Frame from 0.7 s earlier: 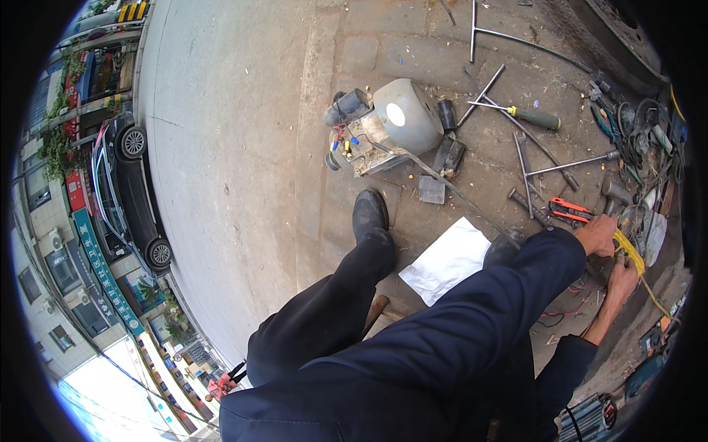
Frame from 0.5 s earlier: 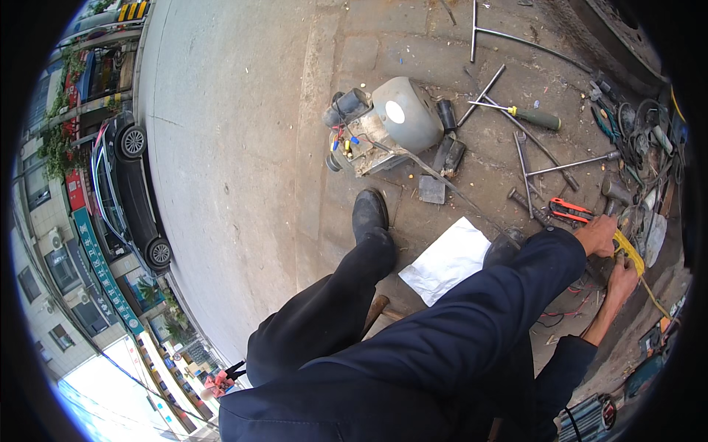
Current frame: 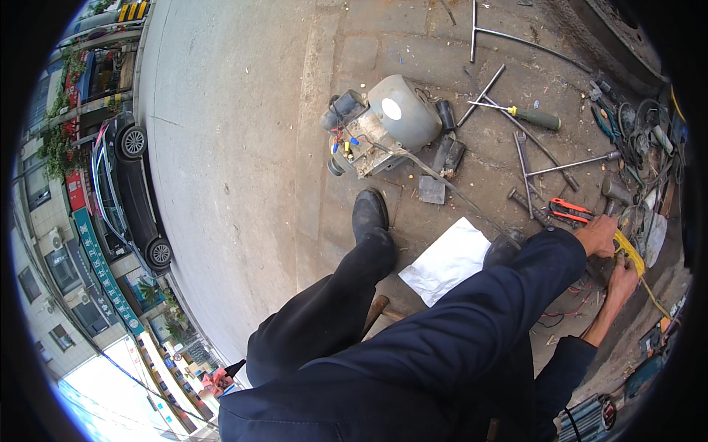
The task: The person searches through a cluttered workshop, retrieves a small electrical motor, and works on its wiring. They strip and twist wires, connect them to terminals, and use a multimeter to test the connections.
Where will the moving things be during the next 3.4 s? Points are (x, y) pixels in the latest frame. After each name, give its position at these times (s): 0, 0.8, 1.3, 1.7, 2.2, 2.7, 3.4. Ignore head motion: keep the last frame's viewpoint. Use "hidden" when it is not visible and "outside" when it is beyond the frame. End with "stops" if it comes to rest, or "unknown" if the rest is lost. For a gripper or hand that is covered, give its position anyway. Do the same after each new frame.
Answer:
grey motor power cord: (465, 199) (465, 199) (465, 199) (465, 199) (462, 203) (461, 201) (454, 217)

